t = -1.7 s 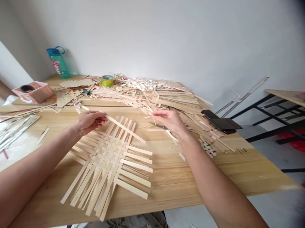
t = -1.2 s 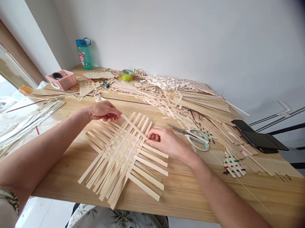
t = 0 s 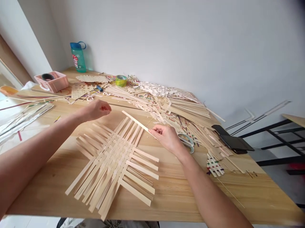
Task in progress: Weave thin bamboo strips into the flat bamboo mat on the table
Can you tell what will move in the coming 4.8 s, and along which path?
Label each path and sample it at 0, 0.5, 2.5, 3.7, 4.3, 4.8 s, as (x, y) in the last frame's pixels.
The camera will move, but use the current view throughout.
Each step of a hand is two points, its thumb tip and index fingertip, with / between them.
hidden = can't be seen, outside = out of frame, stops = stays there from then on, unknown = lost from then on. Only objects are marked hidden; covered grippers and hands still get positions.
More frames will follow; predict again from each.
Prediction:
thin bamboo strip: (140, 125) (155, 118) (200, 110) (135, 123) (129, 117) (123, 111)
left hand: (109, 113)/(111, 113) (131, 149)/(129, 152) (131, 146)/(129, 150) (119, 105)/(115, 108) (119, 105)/(118, 107) (112, 101)/(113, 102)
right hand: (150, 130)/(154, 137) (160, 121)/(157, 123) (201, 96)/(196, 103) (147, 136)/(143, 141) (152, 129)/(152, 138) (177, 118)/(174, 123)

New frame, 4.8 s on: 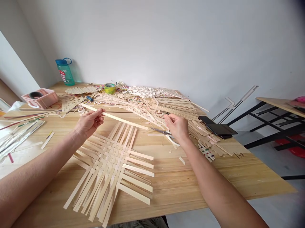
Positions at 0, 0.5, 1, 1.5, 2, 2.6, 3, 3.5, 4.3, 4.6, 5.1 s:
woven bamboo mat: (108, 163) (108, 163) (108, 163) (108, 163) (108, 163) (108, 163) (108, 163) (107, 168) (116, 164) (113, 165) (114, 174)
thin bamboo strip: (114, 117) (113, 115) (97, 104) (110, 121) (115, 127) (110, 136) (104, 143) (101, 137) (102, 134) (103, 131) (111, 132)
left hand: (103, 109)/(104, 110) (103, 108)/(104, 109) (94, 98)/(94, 100) (111, 120)/(119, 121) (115, 124)/(115, 126) (107, 137)/(103, 139) (100, 144)/(94, 145) (98, 139)/(95, 142) (103, 139)/(101, 142) (103, 135)/(102, 136) (108, 139)/(108, 140)
right hand: (164, 116)/(163, 121) (149, 120)/(144, 126) (154, 120)/(154, 122) (149, 121)/(137, 130) (138, 136)/(137, 138) (146, 132)/(146, 136) (157, 124)/(155, 115) (139, 136)/(140, 141) (122, 132)/(127, 115) (120, 133)/(124, 121) (119, 139)/(114, 137)

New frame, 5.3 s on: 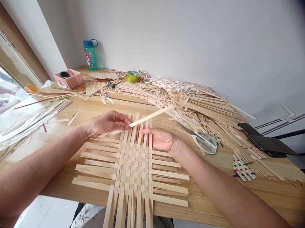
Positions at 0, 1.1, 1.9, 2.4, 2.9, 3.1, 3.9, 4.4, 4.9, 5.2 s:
woven bamboo mat: (134, 168) (141, 155) (145, 157) (140, 163) (139, 163) (139, 162) (140, 163) (140, 165) stops
thin bamboo strip: (134, 124) hidden (104, 115) (109, 128) (110, 126) (112, 123) (106, 122) (104, 122) (102, 118) (98, 120)
right hand: (140, 132)/(134, 130) (147, 124)/(142, 120) (148, 123)/(143, 117) (143, 127)/(138, 122) (144, 126)/(140, 121) (143, 125)/(139, 119) (145, 125)/(139, 122) (144, 126)/(140, 123) (142, 128)/(139, 125) (141, 129)/(136, 125)

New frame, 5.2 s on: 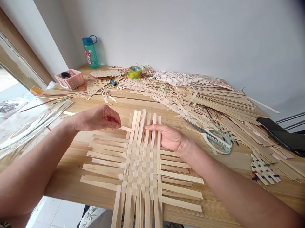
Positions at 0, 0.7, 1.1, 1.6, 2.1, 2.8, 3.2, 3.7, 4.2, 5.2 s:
thin bamboo strip: (99, 121) (99, 125) (102, 128) (106, 127) (108, 126) (109, 130) (108, 131) (108, 132) (106, 132) (106, 131)
left hand: (119, 126)/(118, 130) (122, 129)/(120, 132) (126, 131)/(123, 132) (128, 131)/(125, 131) (126, 130)/(124, 129) (128, 134)/(125, 135) (127, 134)/(123, 134) (131, 137)/(127, 137) (126, 135)/(122, 136) (126, 135)/(122, 135)

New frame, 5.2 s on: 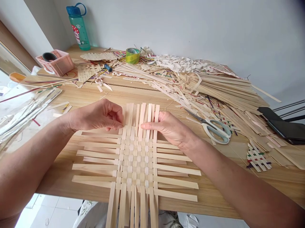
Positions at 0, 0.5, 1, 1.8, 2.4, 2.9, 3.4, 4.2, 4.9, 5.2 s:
thin bamboo strip: (99, 124) (100, 124) (101, 123) (100, 121) (101, 123) (101, 121) (100, 122) (101, 122) (95, 122) (93, 122)

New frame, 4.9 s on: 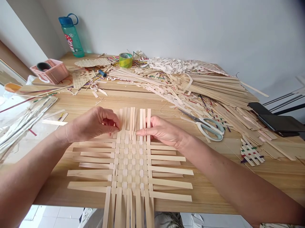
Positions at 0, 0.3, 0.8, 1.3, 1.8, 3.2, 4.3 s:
thin bamboo strip: (91, 129) (89, 129) (88, 132) (87, 132) (86, 133) (94, 127) (99, 127)
left hand: (118, 129)/(119, 132) (118, 128)/(118, 131) (114, 131)/(116, 134) (114, 130)/(115, 133) (116, 129)/(117, 131) (110, 128)/(109, 132) (110, 128)/(111, 129)
right hand: (135, 134)/(131, 130) (135, 132)/(134, 129) (133, 135)/(134, 131) (135, 132)/(133, 129) (135, 132)/(132, 128) (138, 123)/(134, 123) (137, 128)/(135, 126)

